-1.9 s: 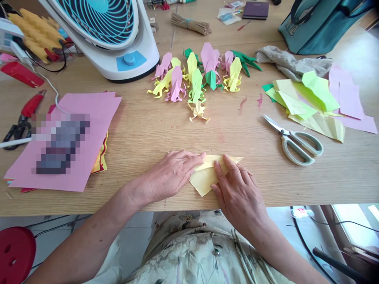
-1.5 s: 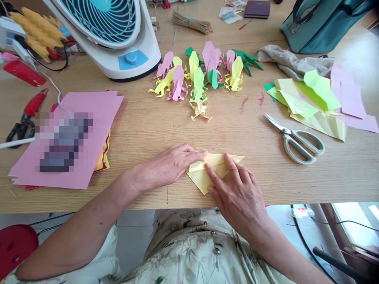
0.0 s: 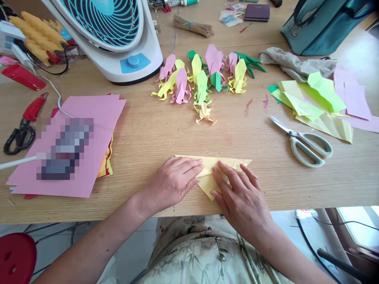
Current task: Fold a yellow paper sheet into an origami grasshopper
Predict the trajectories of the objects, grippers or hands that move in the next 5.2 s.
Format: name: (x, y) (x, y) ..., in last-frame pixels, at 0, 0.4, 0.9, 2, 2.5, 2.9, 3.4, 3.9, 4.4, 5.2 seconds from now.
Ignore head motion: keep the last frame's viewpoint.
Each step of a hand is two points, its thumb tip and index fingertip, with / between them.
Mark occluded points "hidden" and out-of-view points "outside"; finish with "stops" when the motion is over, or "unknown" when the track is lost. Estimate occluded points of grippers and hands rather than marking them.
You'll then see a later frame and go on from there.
folded yellow paper sheet: (210, 173) (210, 174) (210, 173) (216, 173) stops
left hand: (200, 180)/(206, 170) (194, 175)/(206, 170) (189, 172)/(205, 168) (228, 207)/(224, 172) (230, 218)/(229, 168) (223, 215)/(218, 169) (211, 219)/(210, 174) (207, 212)/(206, 173) (228, 194)/(210, 156) (217, 201)/(218, 167)
right hand: (214, 189)/(213, 172) (206, 198)/(202, 176) (197, 202)/(203, 174) unknown

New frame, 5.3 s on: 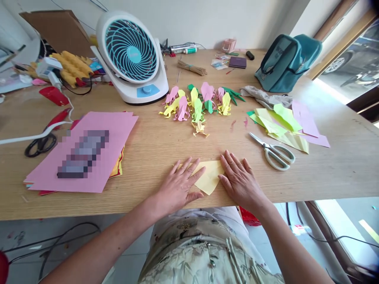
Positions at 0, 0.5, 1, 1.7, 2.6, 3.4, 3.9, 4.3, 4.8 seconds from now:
folded yellow paper sheet: (208, 174) (206, 174) (203, 176) (196, 189) (202, 165) (207, 154) (210, 151) (217, 169) (208, 159)
left hand: (205, 197)/(206, 169) (195, 207)/(203, 176) (190, 203)/(195, 173) (195, 206)/(210, 200) (205, 159)/(201, 153) (205, 158)/(199, 147) (205, 160)/(206, 153) (205, 163)/(209, 158) (204, 159)/(198, 152)
right hand: (220, 176)/(220, 157) (220, 175)/(222, 156) (219, 180)/(219, 158) (224, 217)/(216, 210) (216, 172)/(214, 161) (225, 158)/(228, 149) (218, 154)/(215, 154) (222, 166)/(218, 168) (218, 163)/(218, 163)

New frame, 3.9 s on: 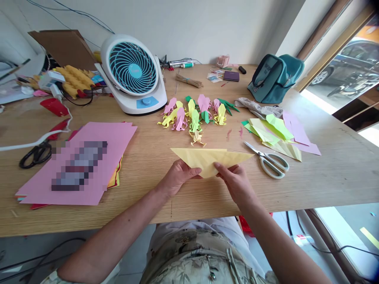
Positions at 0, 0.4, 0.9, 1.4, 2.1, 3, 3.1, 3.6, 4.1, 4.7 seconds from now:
folded yellow paper sheet: (208, 160) (214, 178) (205, 168) (205, 170) (205, 166) (211, 166) (211, 168) (210, 169) (206, 169) (204, 167)
left hand: (202, 169)/(203, 162) (203, 172)/(207, 168) (202, 169)/(196, 161) (202, 168)/(196, 161) (200, 167)/(192, 161) (200, 170)/(199, 172) (200, 170)/(199, 172) (204, 167)/(202, 169) (201, 166)/(199, 166) (199, 163)/(199, 162)
right hand: (216, 164)/(212, 163) (219, 175)/(216, 177) (215, 172)/(215, 172) (213, 170)/(214, 174) (216, 169)/(214, 173) (216, 173)/(216, 159) (216, 172)/(214, 162) (216, 167)/(212, 163) (209, 166)/(209, 164) (206, 165)/(207, 164)

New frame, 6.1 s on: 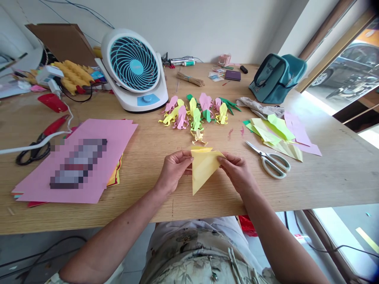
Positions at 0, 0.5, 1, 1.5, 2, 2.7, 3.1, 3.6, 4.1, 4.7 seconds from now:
folded yellow paper sheet: (203, 166) (198, 166) (199, 164) (200, 161) (203, 158) (205, 157) (205, 158) (205, 160) (204, 160) (202, 155)
left hand: (198, 158)/(194, 158) (193, 156)/(191, 156) (189, 156)/(191, 156) (197, 156)/(185, 152) (197, 157)/(185, 144) (195, 153)/(194, 148) (194, 152)/(193, 149) (194, 153)/(192, 152) (194, 153)/(195, 154) (193, 152)/(190, 152)
right hand: (217, 158)/(212, 157) (217, 157)/(213, 153) (221, 154)/(218, 152) (224, 152)/(219, 149) (201, 169)/(198, 168) (201, 168)/(205, 177) (201, 170)/(207, 180) (201, 170)/(208, 181) (200, 170)/(204, 179) (203, 166)/(209, 172)

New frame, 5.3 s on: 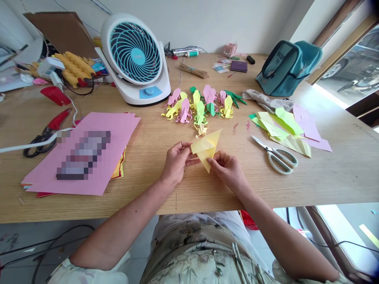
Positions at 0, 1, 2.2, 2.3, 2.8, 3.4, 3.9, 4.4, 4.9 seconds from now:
folded yellow paper sheet: (207, 148) (205, 148) (209, 145) (209, 145) (211, 145) (199, 139) (201, 139) (204, 140) (207, 138)
left hand: (194, 147)/(191, 147) (196, 142)/(191, 146) (206, 152)/(204, 156) (205, 151)/(204, 156) (205, 153)/(203, 155) (203, 149)/(195, 156) (205, 151)/(196, 154) (206, 152)/(198, 155) (201, 149)/(200, 149)
right hand: (206, 158)/(213, 165) (205, 162)/(212, 164) (208, 160)/(216, 162) (207, 160)/(215, 162) (207, 159)/(215, 162) (210, 156)/(209, 160) (207, 157)/(204, 171) (205, 159)/(205, 171) (207, 159)/(210, 169)

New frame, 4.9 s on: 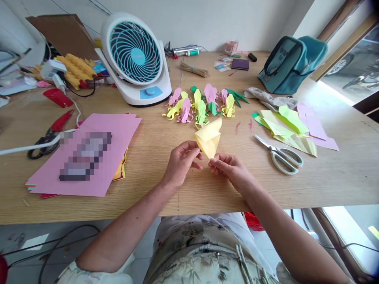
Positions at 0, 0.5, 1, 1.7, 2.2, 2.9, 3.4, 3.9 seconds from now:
folded yellow paper sheet: (208, 138) (203, 141) (203, 141) (202, 143) (203, 142) (200, 144) stops
left hand: (203, 149)/(202, 149) (193, 140)/(192, 145) (189, 142)/(192, 140) (193, 144)/(192, 146) (187, 137)/(195, 146) (196, 142)/(195, 147) stops
right hand: (209, 159)/(212, 169) (205, 163)/(210, 172) (205, 163)/(211, 172) (205, 164)/(212, 173) (206, 164)/(212, 173) (205, 165)/(209, 174) stops

